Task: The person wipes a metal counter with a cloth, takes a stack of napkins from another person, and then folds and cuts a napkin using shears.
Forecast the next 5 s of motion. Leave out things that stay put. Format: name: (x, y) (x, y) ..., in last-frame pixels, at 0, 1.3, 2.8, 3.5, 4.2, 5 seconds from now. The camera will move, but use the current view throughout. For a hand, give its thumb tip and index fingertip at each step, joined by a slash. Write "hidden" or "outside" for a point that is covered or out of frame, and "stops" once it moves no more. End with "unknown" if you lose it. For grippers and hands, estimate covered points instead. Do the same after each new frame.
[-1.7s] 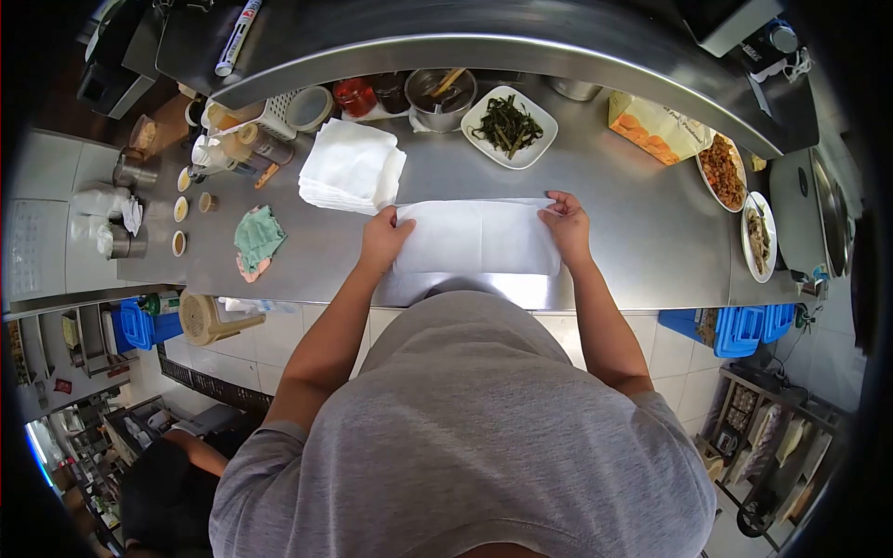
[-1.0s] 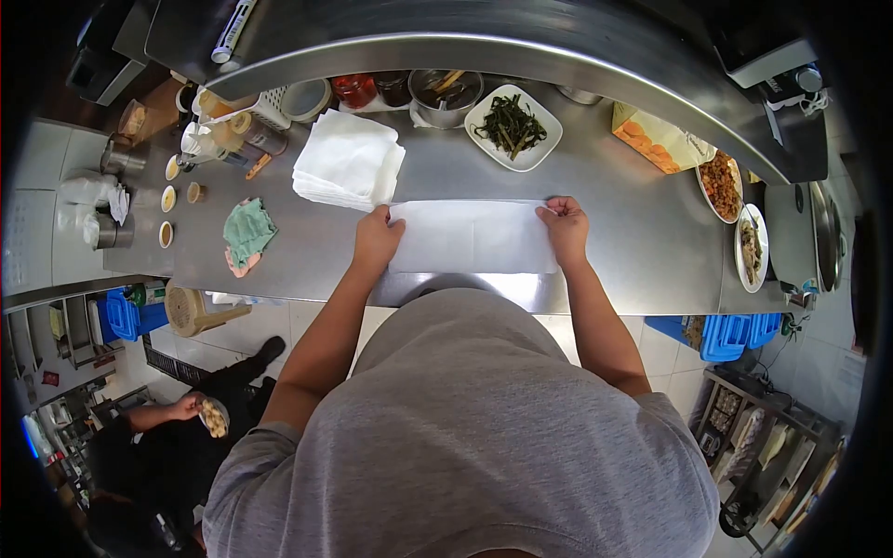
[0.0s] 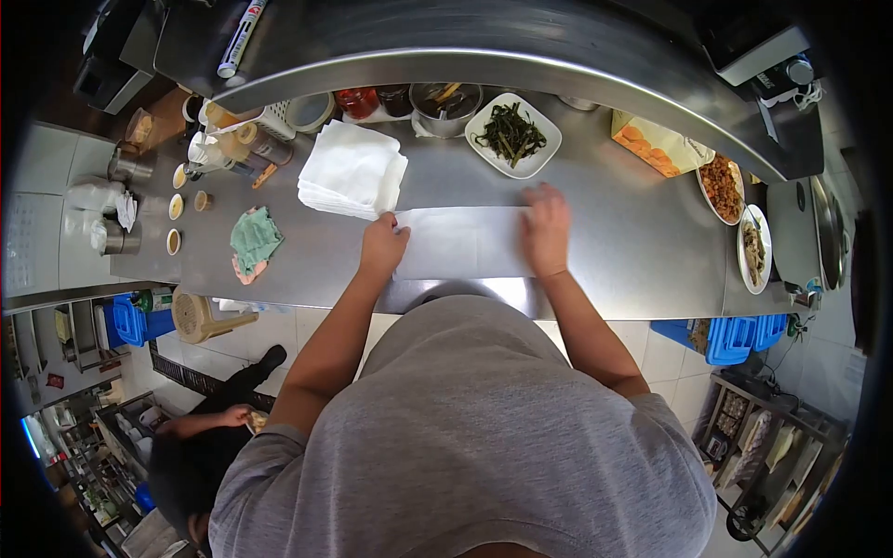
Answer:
small bunch of white napkins: (353, 165) (346, 164) (460, 234) (465, 243) (442, 245) (440, 243)
left hand: (407, 226)/(394, 223) (368, 169)/(362, 172) (431, 206)/(474, 211) (423, 205)/(454, 212) (402, 232)/(409, 230) (402, 230)/(402, 235)
right hand: (527, 212)/(530, 189) (509, 252)/(529, 216) (479, 238)/(471, 242) (516, 232)/(503, 237) (559, 240)/(564, 227) (560, 236)/(565, 215)

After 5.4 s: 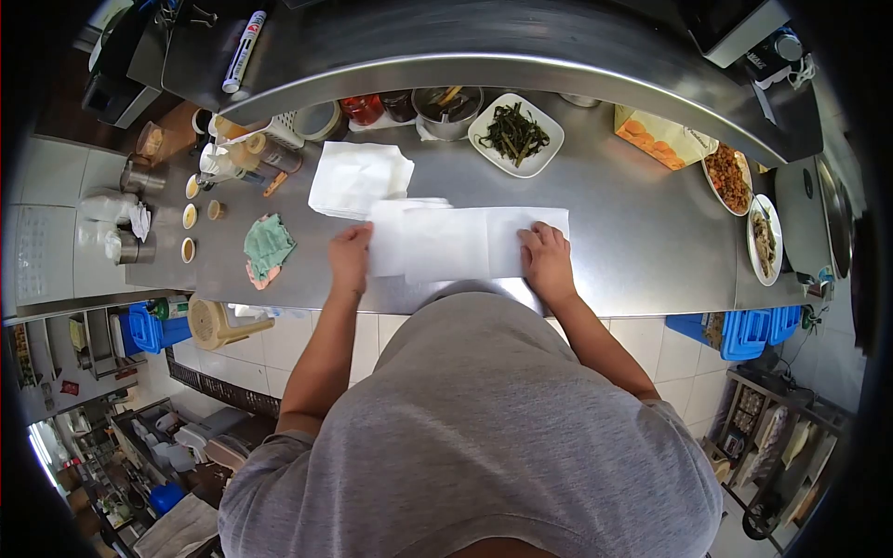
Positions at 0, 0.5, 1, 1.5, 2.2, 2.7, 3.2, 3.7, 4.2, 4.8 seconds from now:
small bunch of white napkins: (398, 234) (465, 226) (467, 227) (466, 234) (478, 243) (461, 245) (459, 244) (432, 246) (373, 199) (479, 214)
left hand: (367, 222)/(372, 228) (430, 224)/(468, 211) (436, 224)/(456, 210) (432, 214)/(474, 210) (434, 227)/(438, 229) (410, 243)/(409, 250) (411, 245)/(408, 253) (399, 241)/(400, 247) (388, 217)/(390, 214) (459, 240)/(462, 208)
right hand: (527, 247)/(524, 230) (465, 235)/(470, 231) (471, 231)/(466, 233) (472, 228)/(464, 234) (548, 230)/(533, 229) (565, 229)/(565, 223) (564, 224)/(571, 208) (525, 245)/(520, 229) (491, 232)/(491, 216) (478, 231)/(476, 233)

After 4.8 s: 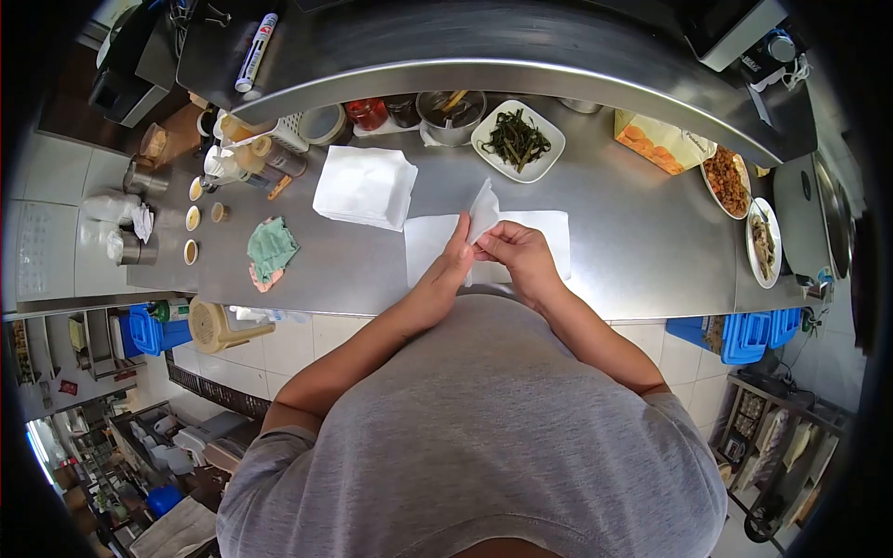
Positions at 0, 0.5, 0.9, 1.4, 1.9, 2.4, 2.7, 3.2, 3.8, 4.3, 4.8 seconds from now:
small bunch of white napkins: (483, 216) (478, 213) (479, 218) (430, 241) (363, 315) (401, 304) (405, 312) (412, 312) (442, 278) (483, 260) (486, 248)
left hand: (464, 241)/(466, 211) (461, 238)/(465, 210) (461, 234)/(465, 216) (409, 241)/(455, 250) (347, 335)/(355, 306) (366, 323)/(370, 287) unknown
right hand: (482, 233)/(479, 235) (481, 229)/(476, 235) (483, 230)/(479, 238) (443, 253)/(440, 261) (383, 325)/(384, 322) (412, 319)/(410, 313) (418, 313)/(417, 315) (415, 312)/(408, 315) (469, 264)/(457, 265) (566, 240)/(559, 244) (571, 236)/(568, 238)

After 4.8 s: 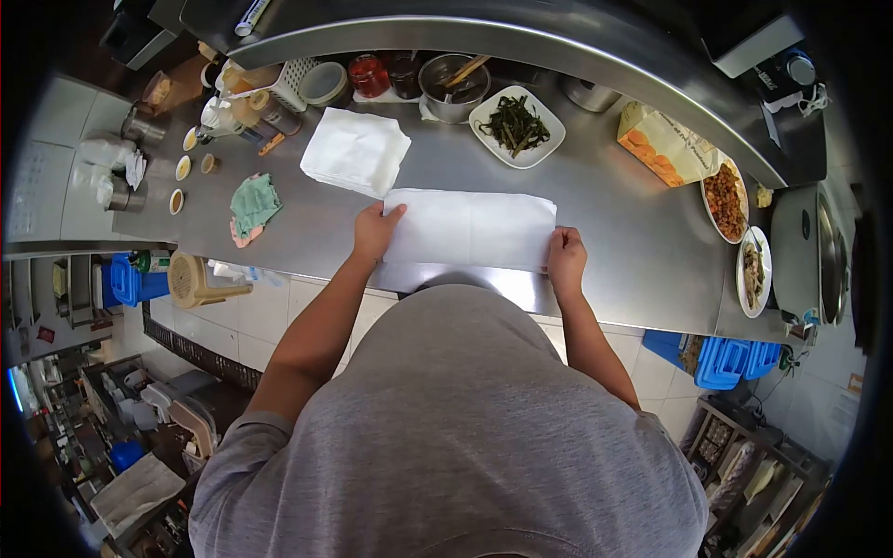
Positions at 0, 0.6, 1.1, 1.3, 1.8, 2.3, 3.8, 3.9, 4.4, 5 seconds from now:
pink-handled scissors: hidden hidden hidden hidden hidden hidden hidden (82, 461) (85, 461) (78, 427)
small bunch of white napkins: (469, 229) (448, 234) hidden hidden hidden hidden hidden hidden hidden hidden
left hand: (404, 203)/(396, 210) (394, 204)/(360, 194) (191, 353)/(190, 346) (167, 382)/(170, 379) (206, 408)/(213, 412) (172, 414)/(177, 416) (85, 459)/(83, 461) (83, 458)/(81, 459) (86, 459)/(85, 461) (76, 422)/(78, 422)
right hand: (558, 229)/(555, 231) (539, 222)/(563, 205) (190, 328)/(184, 307) (164, 366)/(161, 351) (106, 357)/(104, 353) (141, 326)/(143, 323) (97, 404)/(99, 404) (96, 410)/(99, 411) (97, 414)/(100, 415) (81, 410)/(84, 413)

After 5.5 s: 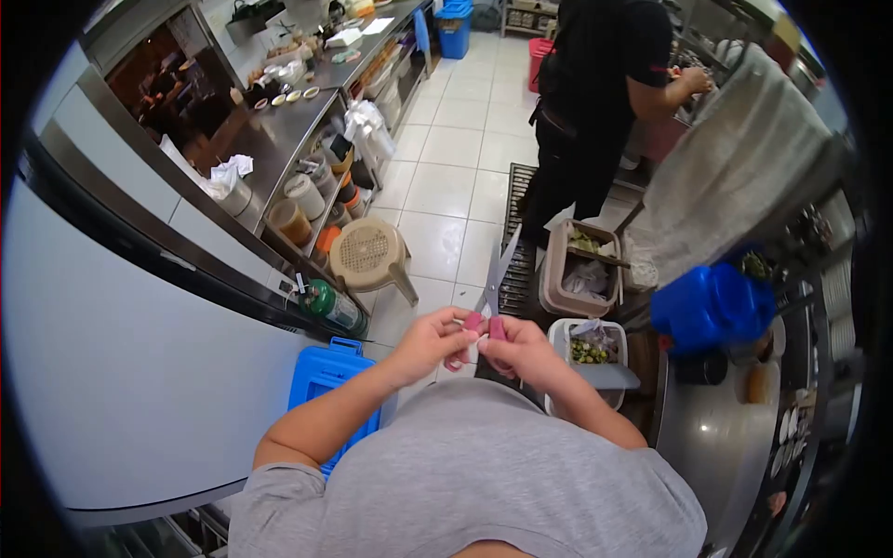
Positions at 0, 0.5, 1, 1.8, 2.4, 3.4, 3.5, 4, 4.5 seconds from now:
pink-handled scissors: (490, 297) (447, 127) (397, 63) (424, 6) (407, 9) (396, 3) (395, 2) (408, 5) outside
green and pink cloth: (345, 56) (345, 56) (345, 56) (345, 56) (348, 47) (357, 13) (359, 12) (348, 39) outside
left hand: (475, 329)/(479, 323) (444, 112)/(445, 113) (390, 56)/(394, 58) (364, 17)/(368, 21) (352, 45)/(347, 47) (363, 20)/(352, 22) (380, 12)/(371, 13) (350, 44)/(341, 43) outside
right hand: (486, 338)/(477, 332) (463, 141)/(453, 151) (408, 66)/(394, 76) (436, 4)/(419, 15) (411, 14)/(410, 4) (402, 5)/outside (401, 4)/outside (415, 7)/(410, 2) (378, 2)/outside

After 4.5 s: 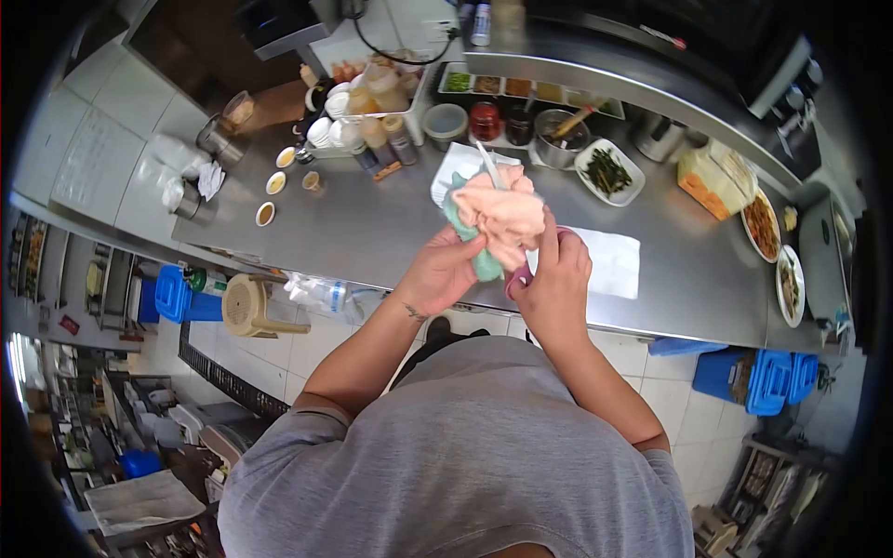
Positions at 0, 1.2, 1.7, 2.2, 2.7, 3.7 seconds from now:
pink-handled scissors: (518, 265) (590, 305) (641, 345) (664, 310) (665, 291) (663, 290)
green and pink cloth: (494, 220) (363, 215) stops
unfolded white napkins: (583, 259) (583, 259) (586, 255) (632, 223) (632, 230) (638, 225)
left hand: (474, 220)/(499, 203) (473, 213)/(481, 183) (585, 235)/(587, 224) (631, 209)/(654, 184) (634, 219)/(662, 195) (633, 212)/(663, 187)
right hand: (520, 273)/(546, 210) (551, 310)/(592, 297) (625, 366)/(636, 346) (676, 360)/(646, 320) (680, 345)/(651, 307) (675, 346)/(650, 313)

